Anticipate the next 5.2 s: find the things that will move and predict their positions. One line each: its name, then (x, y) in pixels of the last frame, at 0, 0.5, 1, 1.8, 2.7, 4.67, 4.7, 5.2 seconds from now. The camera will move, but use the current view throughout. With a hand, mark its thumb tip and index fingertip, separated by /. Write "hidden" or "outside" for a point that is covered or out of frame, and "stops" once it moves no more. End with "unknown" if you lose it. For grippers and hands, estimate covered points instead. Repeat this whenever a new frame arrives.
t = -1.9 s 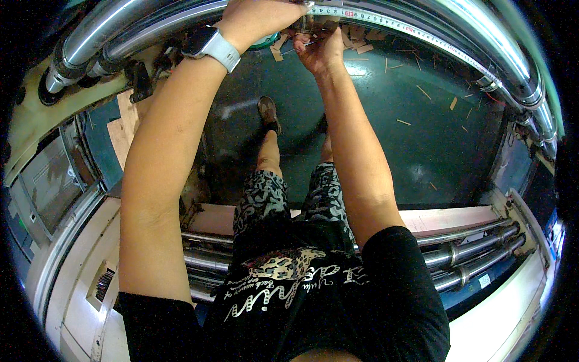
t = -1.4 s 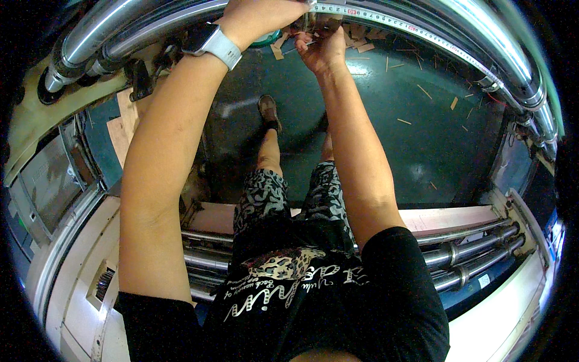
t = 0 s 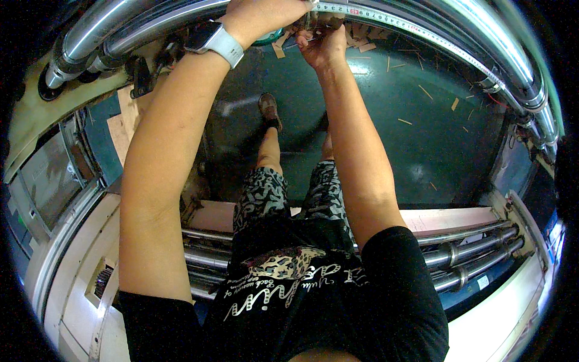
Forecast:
green tape measure: (267, 38) (267, 37) (266, 35) (247, 103) (218, 176) hidden hidden hidden
metal hex key: (312, 39) (313, 40) (313, 39) (333, 37) (349, 27) (357, 2) outside outside
left hand: outside outside outside (255, 105)/(239, 109) (228, 143)/(218, 146) outside stops
right hand: (336, 19)/(314, 18) (336, 21)/(313, 18) (335, 20)/(312, 17) (344, 47)/(343, 41) (354, 38)/(354, 33) (356, 2)/(338, 25) (356, 1)/(337, 24) outside/(395, 5)

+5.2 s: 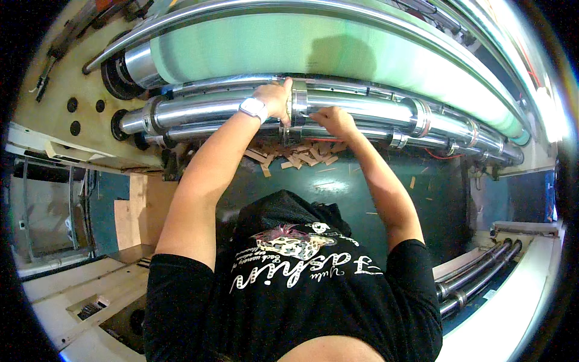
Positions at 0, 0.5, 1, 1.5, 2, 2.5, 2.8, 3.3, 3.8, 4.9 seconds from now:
green tape measure: hidden hidden hidden (190, 185) hidden hidden hidden hidden (369, 161) (418, 246)
metal hex key: (311, 116) (308, 115) (305, 125) (267, 140) (267, 126) (272, 125) (268, 140) (263, 159) (407, 197) (269, 313)
left hand: (286, 125)/(287, 79) (284, 123)/(285, 80) (284, 125)/(284, 79) (197, 185)/(187, 175) (183, 227)/(178, 228) (176, 232)/(171, 235) (170, 234)/(165, 237) (212, 180)/(207, 177) (387, 180)/(387, 171) (401, 258)/(400, 263)
right hand: (312, 116)/(321, 122) (309, 117)/(320, 121) (305, 125)/(304, 137) (276, 123)/(269, 128) (276, 113)/(273, 121) (282, 114)/(279, 121) (280, 116)/(270, 121) (263, 168)/(264, 168) (405, 204)/(399, 207) (260, 321)/(260, 320)

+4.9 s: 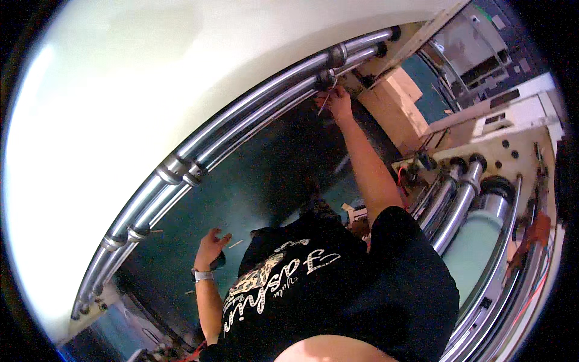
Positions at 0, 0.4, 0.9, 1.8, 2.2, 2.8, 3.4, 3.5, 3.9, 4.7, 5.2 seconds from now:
green tape measure: (218, 261) (243, 259) (218, 264) (225, 267) (229, 266) (220, 251) (239, 275) (241, 279) (227, 271) (217, 222) (240, 206)
metal hex key: (324, 103) (324, 86) (318, 83) (325, 82) hidden hidden (310, 87) (313, 87) (322, 86) (273, 123) (290, 115)
steel shaft collar: (337, 55) (337, 55) (337, 55) (337, 55) (337, 55) (337, 55) (337, 55) (337, 55) (336, 61) (283, 87) (280, 84)
left hand: (229, 237)/(218, 230) (249, 233)/(236, 232) (227, 236)/(215, 235) (230, 244)/(220, 239) (232, 242)/(223, 241) (229, 235)/(219, 229) (239, 250)/(232, 252) (240, 256)/(233, 259) (227, 246)/(222, 250) (230, 193)/(220, 186) (269, 174)/(239, 144)
right hand: (329, 90)/(327, 91) (328, 84)/(328, 85) (323, 78)/(320, 78) (332, 74)/(327, 75) (323, 78)/(322, 79) (305, 83)/(308, 84) (327, 77)/(319, 74) (332, 78)/(323, 76) (327, 77)/(324, 77) (281, 103)/(281, 104) (252, 186)/(239, 178)

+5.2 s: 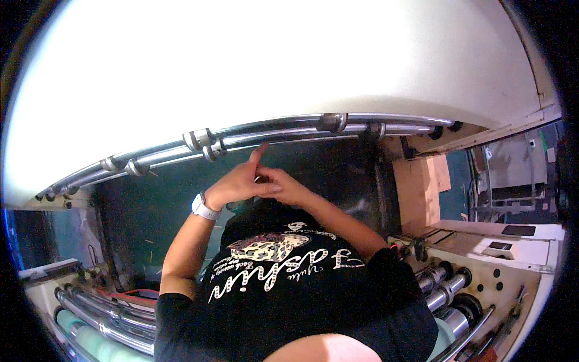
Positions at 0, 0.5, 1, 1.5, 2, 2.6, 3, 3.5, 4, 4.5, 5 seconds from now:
green tape measure: (237, 203) (167, 179) (170, 162) (170, 159) (172, 157) (174, 157) (173, 159) (176, 156) (170, 157) stops
metal hex key: (325, 147) (346, 149) (341, 147) (326, 161) (316, 149) (323, 149) (342, 153) (346, 146) (332, 159) (321, 149) (351, 156)
steel shaft collar: (333, 122) (333, 122) (333, 122) (335, 118) (340, 122) (344, 116) (343, 111) (351, 114) (349, 117) (348, 121) (352, 121)
left hand: (278, 191)/(267, 149) (186, 160)/(185, 160) (183, 142)/(184, 140) (184, 141)/(186, 135) (184, 138)/(185, 133) (184, 140)/(186, 135) (186, 139)/(187, 135) (186, 138)/(187, 137) (183, 135)/(183, 129) (181, 141)/(182, 134) (180, 139)/(181, 134)
right hand: (258, 192)/(251, 178) (355, 122)/(355, 122) (349, 119)/(351, 119) (344, 129)/(344, 133) (345, 124)/(339, 128) (346, 121)/(341, 129) (353, 124)/(356, 120) (362, 118)/(363, 115) (355, 126)/(353, 128) (351, 125)/(343, 126) (362, 124)/(365, 121)

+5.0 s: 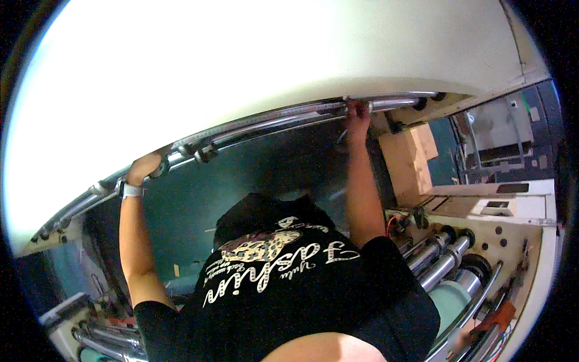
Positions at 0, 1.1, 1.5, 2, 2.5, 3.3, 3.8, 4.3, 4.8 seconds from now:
metal hex key: (341, 137) (325, 142) (319, 145) (314, 135) (337, 138) (337, 127) (331, 140) (312, 137) (329, 144)
left hand: (168, 148)/(168, 143) (169, 149)/(167, 144) (162, 152)/(161, 144) (142, 154)/(141, 142) (157, 151)/(156, 139) (171, 142)/(171, 138) (171, 146)/(170, 135) (161, 149)/(161, 142) (164, 146)/(163, 143)
right hand: (347, 104)/(350, 101) (352, 100)/(351, 97) (341, 107)/(334, 112) (339, 105)/(331, 108) (346, 106)/(349, 104) (351, 95)/(355, 87) (348, 105)/(342, 104) (339, 106)/(333, 108) (342, 106)/(342, 109)

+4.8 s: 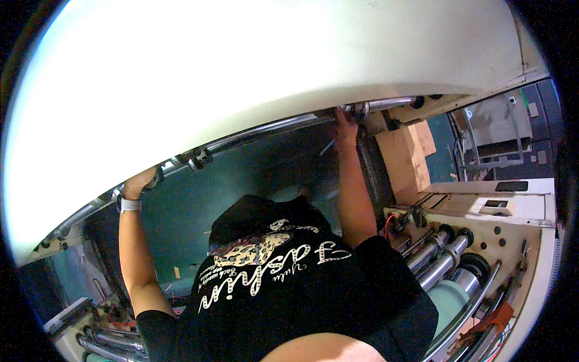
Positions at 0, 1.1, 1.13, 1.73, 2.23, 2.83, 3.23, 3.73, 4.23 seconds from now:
green tape measure: (154, 178) (172, 170) (172, 170) (156, 180) (155, 180) (161, 175) (168, 173) (173, 171) (173, 171)
metal hex key: (327, 148) (348, 128) (346, 128) (313, 137) (323, 145) (335, 136) (343, 129) hidden hidden
left hand: (158, 155)/(157, 151) (170, 150)/(171, 145) (171, 150)/(172, 142) (162, 164)/(165, 153) (163, 158)/(163, 156) (173, 150)/(169, 143) (171, 146)/(171, 146) (172, 145)/(171, 137) (171, 148)/(172, 143)
right hand: (340, 108)/(340, 111) (362, 99)/(360, 96) (364, 100)/(361, 98) (342, 107)/(332, 111) (336, 108)/(335, 115) (354, 104)/(355, 98) (354, 98)/(351, 95) (360, 99)/(359, 94) (361, 98)/(357, 95)

